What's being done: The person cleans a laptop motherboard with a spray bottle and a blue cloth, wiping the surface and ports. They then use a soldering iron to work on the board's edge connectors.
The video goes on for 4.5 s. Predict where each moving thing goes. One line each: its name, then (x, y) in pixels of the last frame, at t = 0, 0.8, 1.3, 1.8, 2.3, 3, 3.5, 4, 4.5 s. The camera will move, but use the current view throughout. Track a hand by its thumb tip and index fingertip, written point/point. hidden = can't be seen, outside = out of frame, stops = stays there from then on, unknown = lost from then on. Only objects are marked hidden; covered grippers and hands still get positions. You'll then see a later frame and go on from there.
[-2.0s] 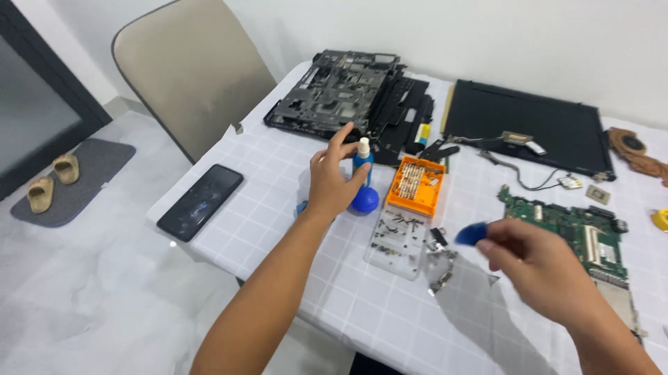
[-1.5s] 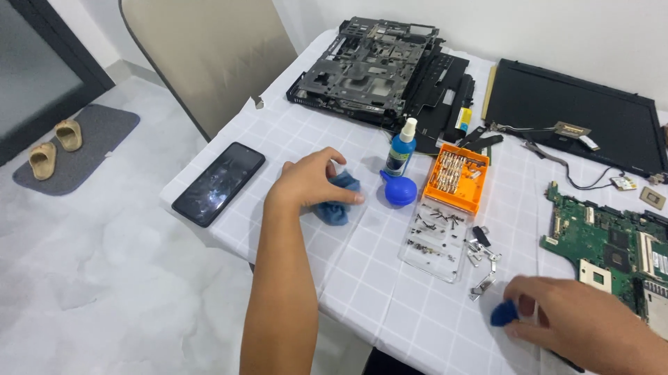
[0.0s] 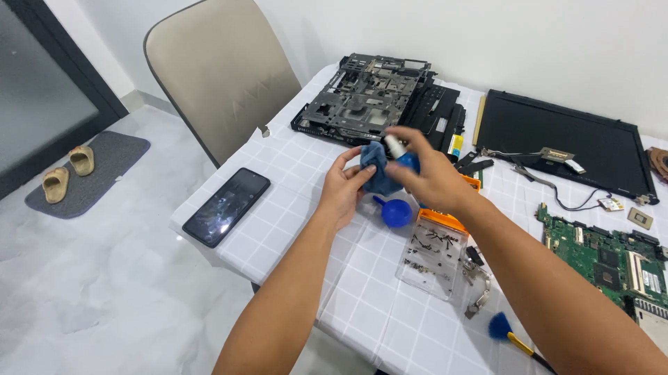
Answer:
blue spray bottle: (405, 158) (396, 175) (397, 171) (399, 172) (400, 168) (406, 173) stops
blue cloth: (377, 170) (373, 175) (372, 171) (374, 170) (372, 169) (369, 162) (434, 186) (576, 280) outside
left hand: (374, 166)/(364, 150) (376, 169)/(368, 154) (373, 168)/(367, 153) (372, 167)/(366, 153) (371, 166)/(364, 152) (362, 157)/(354, 146) (412, 173)/(411, 171) (579, 247)/(577, 245) outside
right hand: (393, 162)/(390, 126) (389, 187)/(379, 154) (388, 184)/(380, 149) (391, 185)/(381, 152) (390, 179)/(385, 146) (403, 163)/(430, 120) (477, 180)/(454, 162) (642, 274)/(610, 282) outside

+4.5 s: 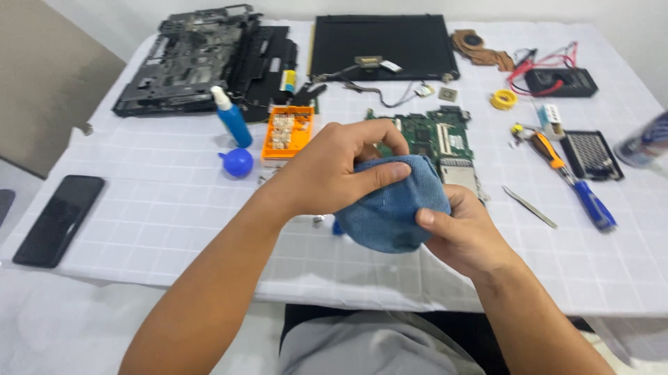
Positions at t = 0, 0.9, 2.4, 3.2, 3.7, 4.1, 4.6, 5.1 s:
blue cloth: (392, 205) (562, 263) (480, 225) (474, 231) (477, 222) (473, 212) (470, 205) (466, 200)
small brush with blue bristles: (338, 227) (338, 227) (338, 227) (338, 227) (338, 227) (338, 227) (338, 227) (366, 242)
green laptop motherboard: (430, 146) (421, 152) (440, 162) (441, 164) (439, 160) (439, 157) stops
left hand: (408, 168)/(409, 163) (417, 207)/(414, 198) (462, 213)/(452, 202) (460, 223)/(481, 212) (459, 212)/(484, 218) (454, 202)/(466, 205) (450, 194)/(459, 197) (451, 200)/(453, 196)
right hand: (418, 215)/(419, 222) (578, 240)/(559, 235) (472, 225)/(480, 243) (455, 238)/(481, 230) (452, 244)/(486, 223) (478, 229)/(480, 205) (500, 226)/(512, 223) (401, 245)/(393, 239)

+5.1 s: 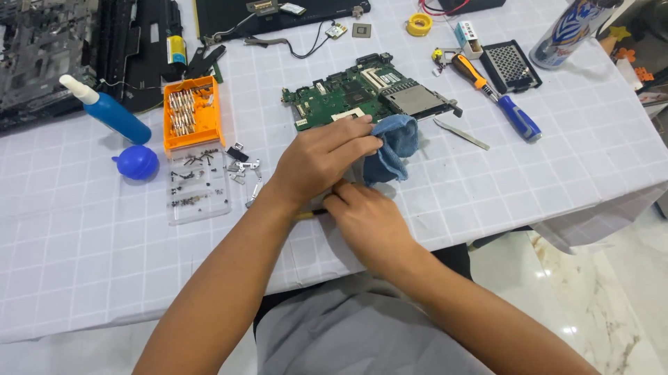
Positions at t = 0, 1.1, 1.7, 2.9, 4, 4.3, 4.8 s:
blue cloth: (391, 148) (393, 158) (428, 161) (434, 157) (421, 151) (417, 115) (344, 69)
small brush with blue bristles: (311, 214) (429, 188) (461, 173) (461, 196) (450, 185) hidden hidden
green laptop motherboard: (365, 100) (368, 107) (378, 113) (395, 96) (384, 92) (345, 16) (239, 33)
left hand: (375, 152)/(378, 146) (382, 161)/(388, 147) (413, 170)/(414, 165) (422, 154)/(416, 153) (389, 105)/(379, 126) (360, 78)/(359, 96) (305, 94)/(310, 121)
right hand: (342, 211)/(332, 206) (392, 170)/(403, 161) (456, 174)/(465, 174) (434, 160)/(428, 132) (425, 150)/(424, 125) (413, 107)/(431, 93) (348, 70)/(348, 65)

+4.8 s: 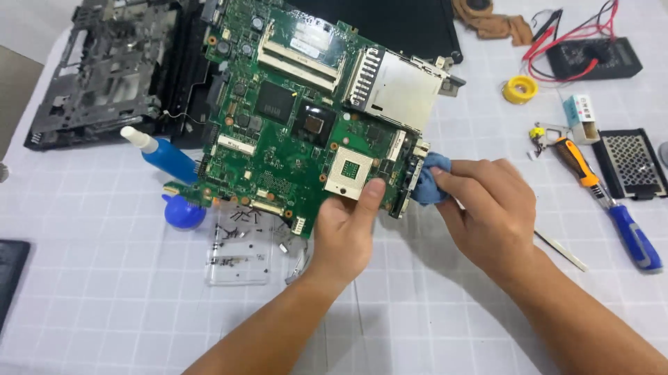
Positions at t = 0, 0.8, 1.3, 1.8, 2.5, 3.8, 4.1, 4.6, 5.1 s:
blue cloth: (430, 179) (438, 218) (459, 235) (467, 249) (481, 237) (458, 232) (472, 247) (468, 248) (472, 251)
green laptop motherboard: (313, 117) (336, 130) (355, 127) (365, 130) (386, 139) (349, 124) (352, 132) (354, 133) (357, 135)
left hand: (376, 197)/(375, 226) (394, 202)/(361, 238) (398, 206)/(360, 236) (402, 207)/(368, 239) (390, 188)/(416, 186) (396, 213)/(381, 242) (403, 221)/(409, 212) (404, 227)/(374, 255) (402, 226)/(375, 255)
right hand: (435, 180)/(437, 179) (449, 203)/(453, 205) (458, 216)/(467, 220) (461, 228)/(449, 229) (477, 207)/(477, 220) (460, 217)/(465, 226) (461, 216)/(460, 235) (464, 229)/(482, 237) (469, 237)/(459, 231)

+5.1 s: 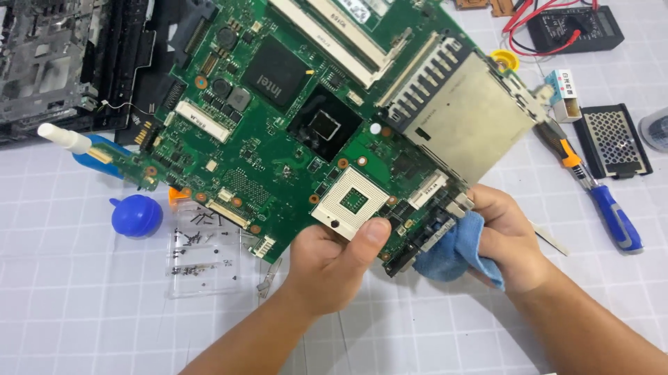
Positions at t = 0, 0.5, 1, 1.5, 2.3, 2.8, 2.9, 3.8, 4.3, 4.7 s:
blue cloth: (457, 250) (493, 232) (474, 223) (452, 228) (444, 224) (483, 251) (502, 241) (549, 135) (507, 144) (496, 149)
small brush with blue bristles: hidden hidden hidden hidden hidden hidden hidden (554, 183) (519, 187) (512, 191)
green laptop motherboard: (324, 123) (349, 116) (371, 123) (350, 120) (300, 109) (310, 98) (293, 88) (417, 171) (422, 185) (420, 190)
left hand: (379, 226)/(351, 260) (341, 191)/(375, 155) (335, 178)/(387, 183) (351, 180)/(389, 167) (370, 207)/(328, 249) (353, 193)/(323, 234) (339, 180)/(304, 223) (411, 242)/(385, 234) (434, 255)/(418, 241) (412, 278)/(385, 236)
right hand: (453, 234)/(442, 227) (508, 232)/(507, 221) (470, 225)/(494, 217) (459, 221)/(479, 213) (443, 213)/(458, 214) (457, 214)/(466, 228) (480, 205)/(488, 219) (553, 122)/(552, 115) (522, 126)/(509, 124) (512, 132)/(505, 133)

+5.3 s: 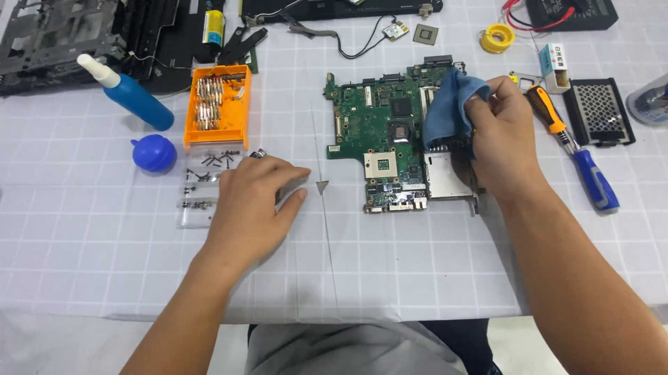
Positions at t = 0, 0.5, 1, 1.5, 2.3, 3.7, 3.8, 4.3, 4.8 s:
blue spray bottle: (133, 98) (133, 98) (133, 98) (105, 81) (254, 145) (309, 190) (309, 189) (313, 186) (311, 180)
blue cloth: (452, 107) (459, 102) (456, 94) (255, 58) (370, 89) (353, 149) stops
small brush with blue bristles: hidden hidden (439, 144) (272, 117) hidden hidden hidden hidden hidden
left hand: (302, 192)/(310, 174) (296, 190)/(306, 173) outside (35, 65)/outside (194, 65)/(229, 41) (307, 125)/(319, 110) (308, 125)/(318, 111) (309, 126)/(317, 112) (311, 128)/(320, 117)
right hand: (469, 100)/(469, 97) (480, 93)/(485, 91) (458, 73)/(467, 87) (247, 40)/(268, 46) (355, 84)/(375, 69) (349, 144)/(352, 146) (348, 143)/(353, 148) stops

